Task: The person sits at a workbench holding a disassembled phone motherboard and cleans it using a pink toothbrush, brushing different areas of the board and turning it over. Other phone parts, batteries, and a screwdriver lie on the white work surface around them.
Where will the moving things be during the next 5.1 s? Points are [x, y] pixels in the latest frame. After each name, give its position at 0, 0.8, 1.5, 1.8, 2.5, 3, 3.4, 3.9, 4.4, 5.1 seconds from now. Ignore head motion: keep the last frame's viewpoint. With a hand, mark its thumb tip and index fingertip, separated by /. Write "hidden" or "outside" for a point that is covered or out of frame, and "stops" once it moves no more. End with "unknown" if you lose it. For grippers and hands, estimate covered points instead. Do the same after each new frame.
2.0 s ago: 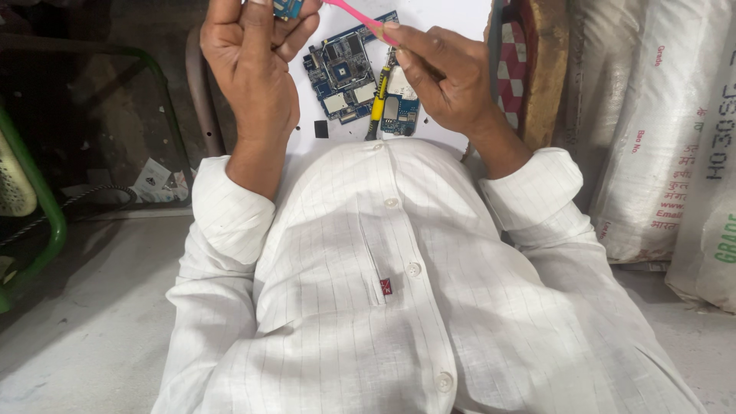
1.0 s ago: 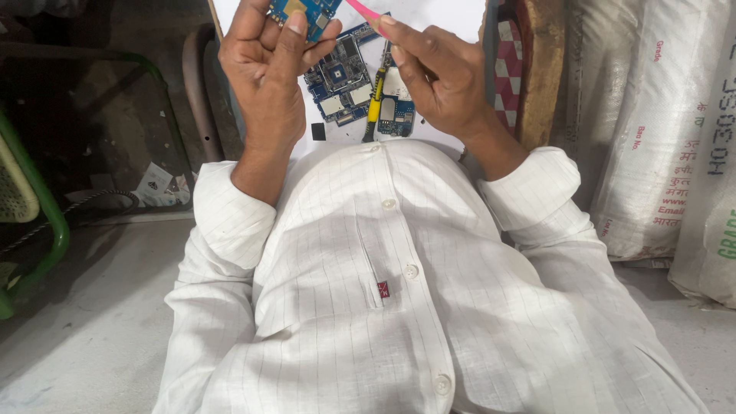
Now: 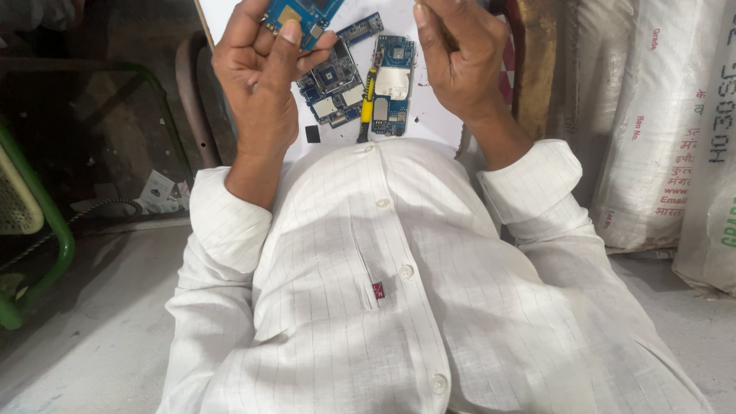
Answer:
blue phone motherboard: [304, 14] [265, 20] [304, 32] [319, 56] [321, 52] [328, 28] [288, 24] [268, 22] [290, 25] outside
pink toothbrush: [339, 42] [341, 47] [358, 57] [349, 42] [363, 28] [334, 48] [351, 35] [358, 21] [403, 13] [289, 51]
left hand: [291, 28]/outside [199, 1]/outside outside [258, 14]/[259, 17] [265, 8]/[281, 17] [251, 0]/[273, 12] [222, 1]/[241, 15] [246, 12]/outside [269, 28]/[251, 6] [261, 14]/outside
right hand: [419, 9]/outside [375, 68]/[358, 47] [394, 68]/[377, 51] [389, 62]/[371, 44] [396, 52]/[380, 30] [367, 71]/[353, 48] [386, 57]/[371, 38] [384, 52]/[378, 26] [409, 28]/outside [370, 109]/[343, 86]

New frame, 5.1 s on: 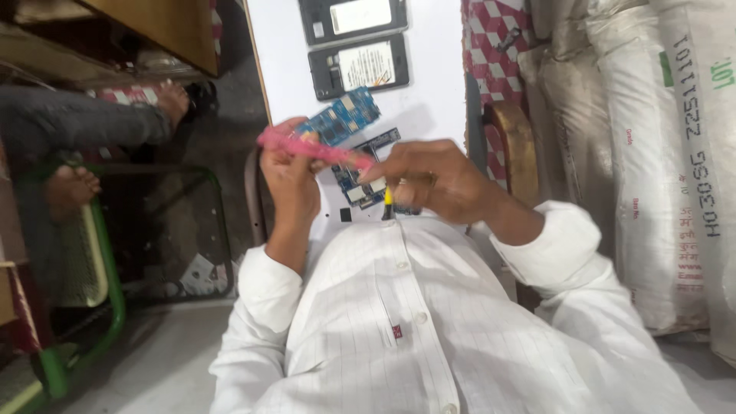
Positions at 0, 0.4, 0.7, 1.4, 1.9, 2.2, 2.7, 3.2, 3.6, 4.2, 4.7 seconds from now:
blue phone motherboard: [336, 120] [345, 125] [343, 116] [379, 146] [384, 145] [377, 147] [364, 151] [387, 171] [389, 168] stops
pink toothbrush: [333, 155] [355, 232] [379, 319] [403, 87] [409, 87] [398, 95] [403, 91] [407, 86] [406, 87] [414, 86] [398, 91]
left hand: [312, 131]/[302, 116] [321, 137]/[315, 123] [321, 134]/[313, 116] [359, 154]/[356, 132] [371, 166]/[359, 125] [364, 159]/[355, 123] [340, 128]/[366, 108] [380, 139]/[403, 145] [392, 144]/[402, 147] [391, 150]/[401, 138] [381, 141]/[399, 136]
right hand: [391, 192]/[370, 177] outside/[429, 392] [441, 289]/[422, 265] [399, 163]/[399, 114] [400, 169]/[405, 125] [398, 179]/[398, 131] [403, 154]/[399, 126] [410, 134]/[401, 125] [403, 136]/[401, 123] [403, 134]/[404, 124] [396, 141]/[401, 141]

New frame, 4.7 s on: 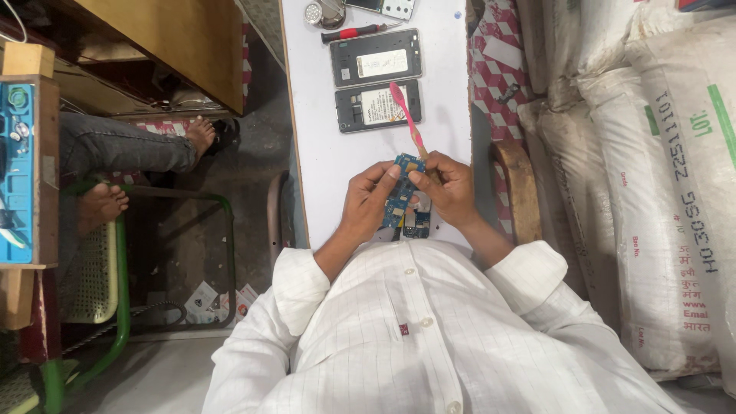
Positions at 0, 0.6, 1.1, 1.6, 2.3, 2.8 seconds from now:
blue phone motherboard: [400, 191] [416, 192] [413, 189] stops
right hand: [409, 170]/[412, 171] [418, 163]/[427, 173] [413, 167]/[416, 177] stops

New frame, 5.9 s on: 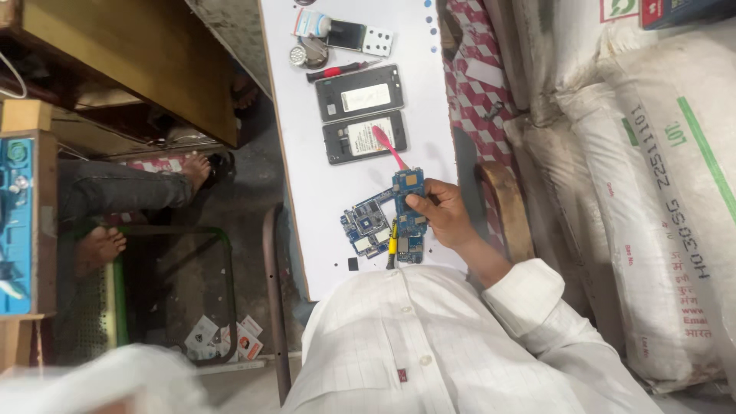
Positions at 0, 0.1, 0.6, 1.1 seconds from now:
left hand: outside [157, 383]/[64, 401] [394, 205]/[395, 194] [394, 212]/[397, 198]
right hand: [406, 193]/[401, 194] [406, 192]/[405, 196] [392, 198]/[407, 209] [388, 199]/[408, 211]

